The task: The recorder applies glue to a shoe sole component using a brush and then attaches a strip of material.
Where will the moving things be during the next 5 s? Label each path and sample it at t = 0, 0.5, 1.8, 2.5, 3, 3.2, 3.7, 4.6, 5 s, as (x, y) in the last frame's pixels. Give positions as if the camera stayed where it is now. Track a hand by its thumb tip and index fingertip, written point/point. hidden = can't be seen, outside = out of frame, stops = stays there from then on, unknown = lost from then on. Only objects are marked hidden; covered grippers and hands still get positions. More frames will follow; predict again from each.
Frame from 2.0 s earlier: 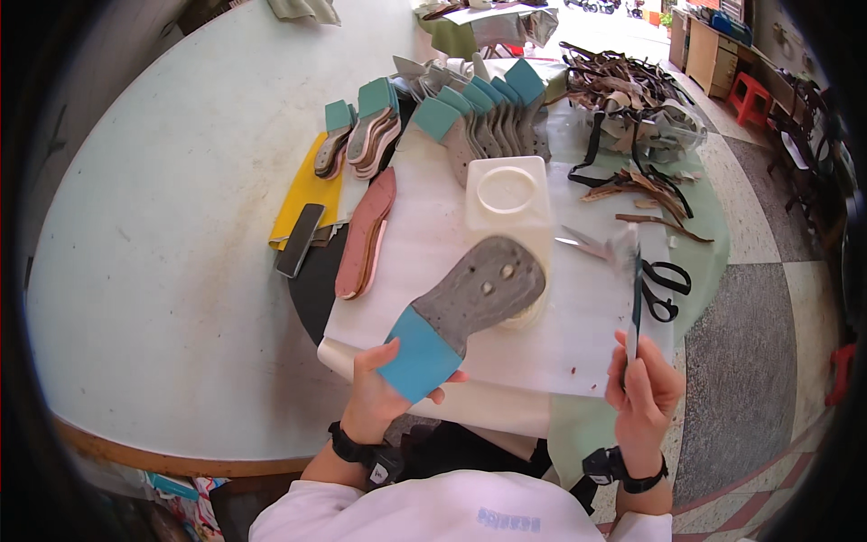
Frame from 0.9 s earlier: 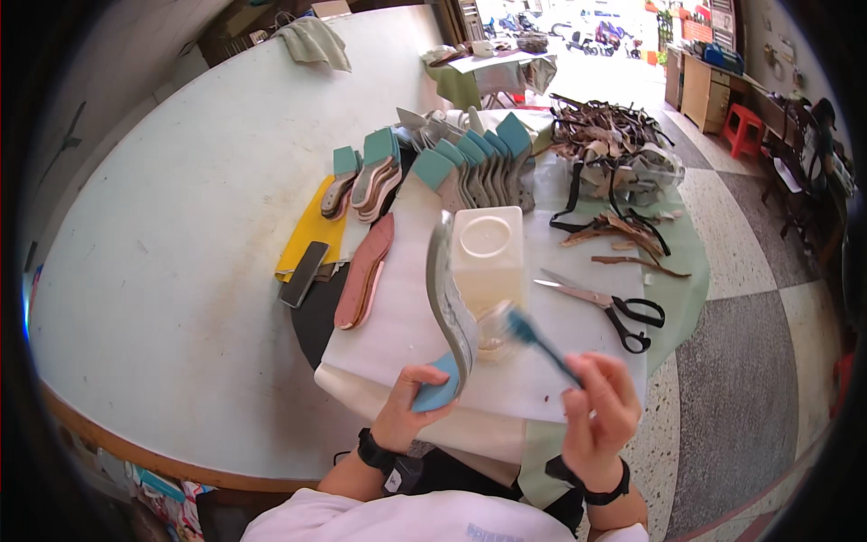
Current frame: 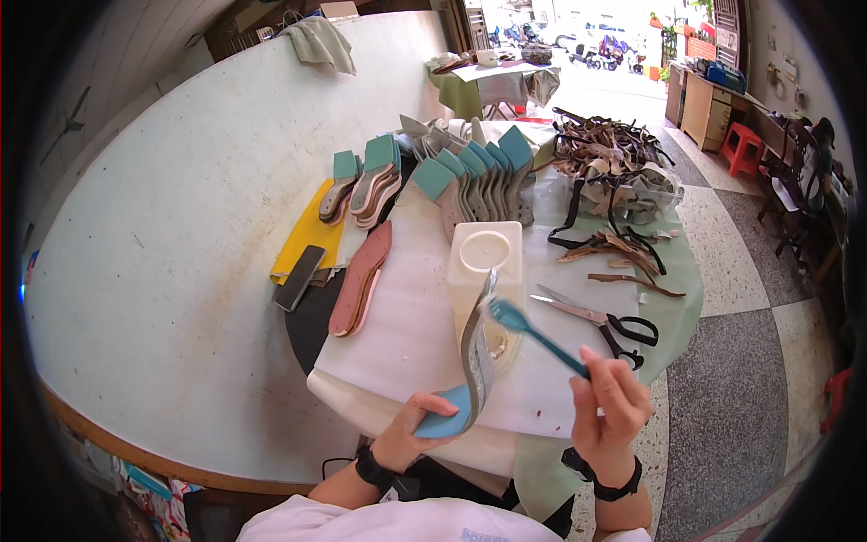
grey and blue shoe insole: (474, 355) (480, 362) (465, 360) (465, 351) (459, 349) (445, 347) (423, 337) (381, 329) (425, 340)
teal toothbrush: (553, 347) (529, 352) (526, 336) (502, 369) (496, 373) (493, 395) (535, 352) (517, 345) (524, 362)
left hand: (453, 430)/(449, 410) (455, 434)/(451, 411) (436, 432)/(429, 413) (429, 435)/(425, 410) (423, 431)/(417, 407) (419, 428)/(410, 402) (398, 403)/(406, 401) (367, 386)/(388, 386) (385, 391)/(403, 397)
right hand: (578, 372)/(588, 344) (561, 376)/(570, 348) (550, 357)/(557, 329) (533, 381)/(536, 356) (526, 383)/(525, 357) (519, 399)/(516, 374) (561, 385)/(555, 360) (539, 365)/(537, 353) (555, 381)/(549, 362)

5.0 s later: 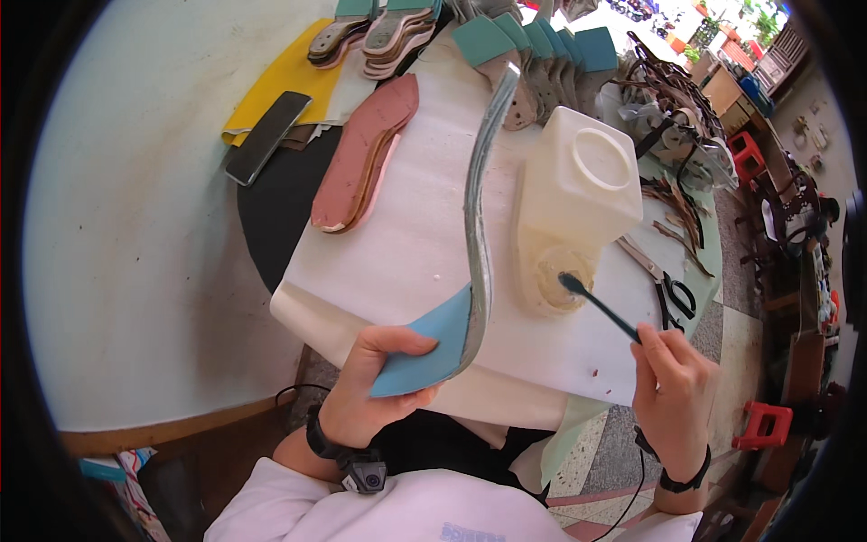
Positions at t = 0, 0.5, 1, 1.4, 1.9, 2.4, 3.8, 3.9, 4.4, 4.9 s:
grey and blue shoe insole: (478, 257) (500, 271) (525, 278) (530, 297) (529, 295) (538, 300) (550, 317) (545, 320) (537, 318) (525, 317)
teal toothbrush: (614, 317) (632, 321) (624, 366) (600, 390) (587, 389) (591, 386) (639, 309) (630, 327) (622, 336) (614, 339)
left hand: (407, 331)/(436, 341) (433, 342)/(454, 353) (454, 351)/(467, 352) (456, 353)/(476, 362) (456, 357)/(475, 369) (462, 364)/(480, 378) (464, 377)/(482, 388) (462, 377)/(479, 387) (455, 380)/(473, 387) (444, 380)/(461, 388)
right hand: (648, 349)/(651, 328) (652, 359)/(658, 337) (631, 393)/(632, 370) (609, 406)/(610, 382) (605, 403)/(607, 379) (614, 393)/(614, 371) (657, 328)/(666, 303) (650, 342)/(658, 320) (652, 346)/(661, 323) (641, 350)/(646, 327)

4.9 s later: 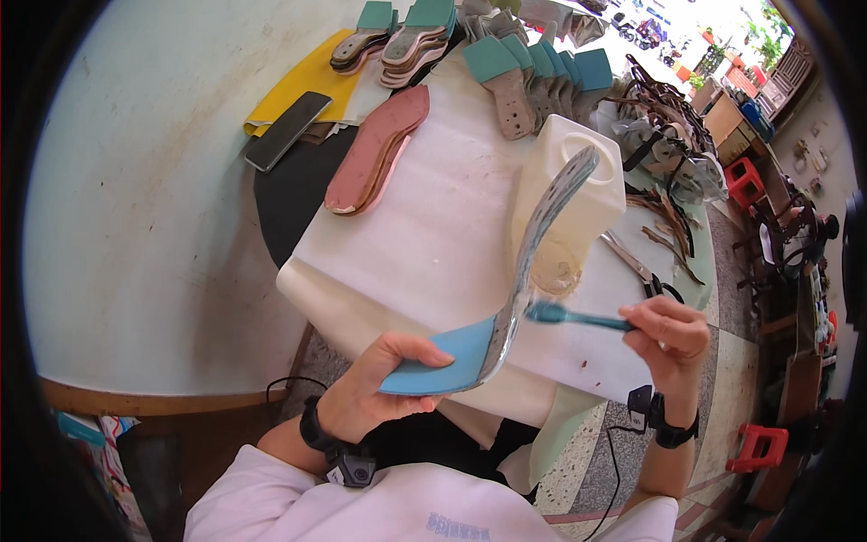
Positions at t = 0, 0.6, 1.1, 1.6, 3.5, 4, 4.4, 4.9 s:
grey and blue shoe insole: (516, 298) (366, 222) (355, 217) (353, 188) (348, 179) (539, 270) (619, 339) (650, 382)
teal toothbrush: (600, 320) (607, 297) stops
brown leather strip: (676, 251) (676, 251) (676, 251) (676, 251) (707, 295) (643, 418) (595, 470) (592, 477)
left hand: (437, 354)/(452, 365) (333, 297)/(346, 304) (337, 297)/(329, 293) (343, 256)/(335, 251) (355, 280)/(333, 258) (494, 351)/(494, 333) (565, 385)/(571, 377) (586, 420)/(593, 410)
right hand: (627, 334)/(630, 308) (627, 321)/(628, 305) (609, 321)/(618, 301) (668, 328)/(670, 315) (692, 253)/(690, 258) (643, 385)/(636, 385) (605, 434)/(599, 434) (593, 446)/(589, 442)

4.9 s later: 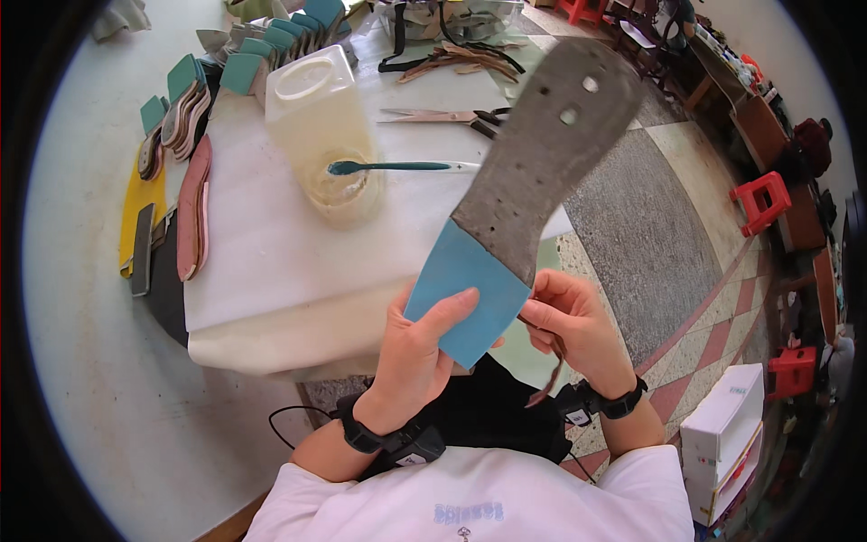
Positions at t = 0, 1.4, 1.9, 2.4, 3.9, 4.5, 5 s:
grey and blue shoe insole: (515, 203) (598, 254) (579, 249) (563, 327) (532, 322) (529, 325) (541, 332)
brown leather strip: (553, 341) (681, 307) (709, 303) (670, 289) (548, 302) (541, 303) (591, 336)
left hand: (467, 290)/(477, 275) (517, 294)/(533, 267) (495, 280)/(507, 257) (488, 334)/(501, 318) (479, 338)/(487, 321) (477, 338)/(488, 324) (490, 343)/(496, 329)
right hand: (524, 309)/(518, 308) (662, 304)/(668, 287) (699, 302)/(690, 275) (637, 267)/(626, 251) (573, 305)/(563, 303) (573, 315)/(558, 304) (566, 308)/(580, 312)

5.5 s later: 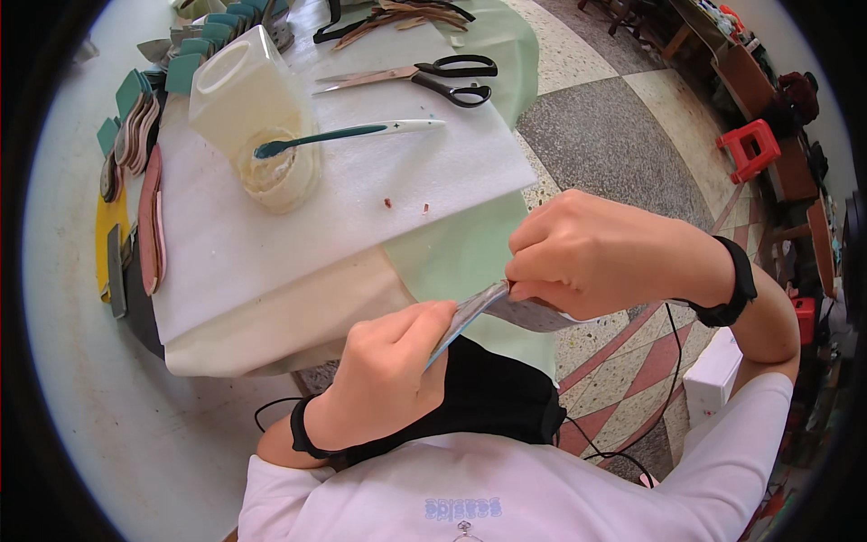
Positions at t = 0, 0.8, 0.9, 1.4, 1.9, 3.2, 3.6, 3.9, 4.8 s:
grey and blue shoe insole: (504, 304) (486, 298) (491, 305) (495, 320) (507, 317) (477, 317) (466, 309) (454, 309) (447, 296)
brown leather strip: (515, 286) (497, 279) (498, 280) (485, 299) (475, 294) (502, 296) (507, 297) (503, 298) (480, 285)
left hand: (436, 338)/(452, 313) (437, 332)/(445, 315) (443, 333)/(445, 320) (480, 323)/(488, 286) (450, 315)/(482, 280) (385, 345)/(410, 298) (389, 325)/(407, 287) (387, 324)/(404, 284) (384, 331)/(396, 274)
right hand: (534, 292)/(545, 283) (520, 285)/(534, 281) (522, 282)/(535, 278) (510, 301)/(517, 295) (492, 297)/(506, 285) (491, 308)/(517, 302) (489, 295)/(517, 287) (494, 294)/(522, 286) (487, 279)/(512, 274)

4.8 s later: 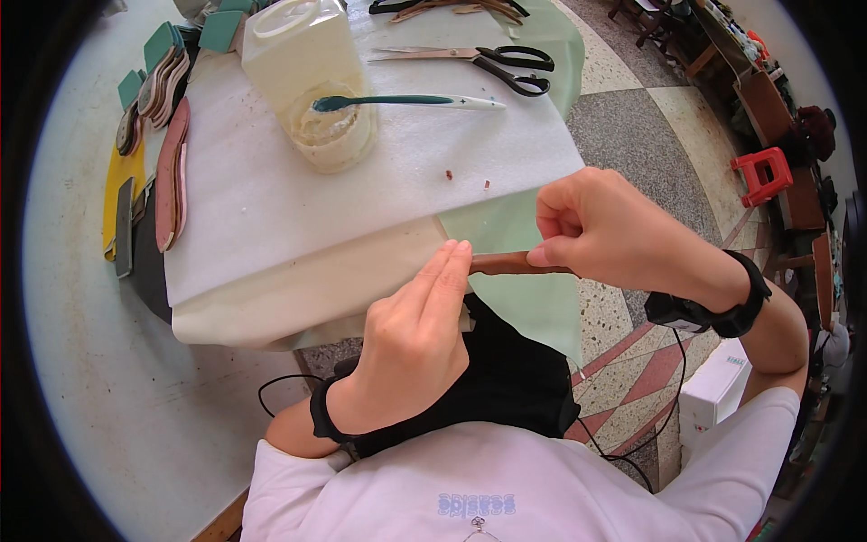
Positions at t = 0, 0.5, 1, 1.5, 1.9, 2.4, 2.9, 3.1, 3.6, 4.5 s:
grey and blue shoe insole: (508, 271) (504, 265) (504, 263) (525, 287) (567, 307) (634, 296) (462, 293) (392, 243) (372, 220) (390, 257)
brown leather strip: (542, 263) (522, 257) (518, 255) (535, 280) (570, 301) (619, 227) (680, 100) (587, 90) (433, 185) (479, 235)
left hand: (436, 304)/(463, 243) (439, 305)/(467, 242) (440, 298)/(469, 239) (462, 313)/(495, 260) (515, 342)/(554, 288) (586, 351)/(621, 295) (441, 241)/(458, 214) (369, 235)/(376, 210) (278, 279)/(274, 252) (285, 323)/(282, 290)
right hand: (547, 258)/(570, 256) (551, 248)/(567, 248) (547, 247)/(566, 253) (578, 290)/(579, 290) (591, 310)/(593, 309) (642, 312)/(647, 304) (487, 209)/(500, 215) (454, 211)/(472, 201) (716, 96)/(688, 101) (621, 148)/(633, 147)

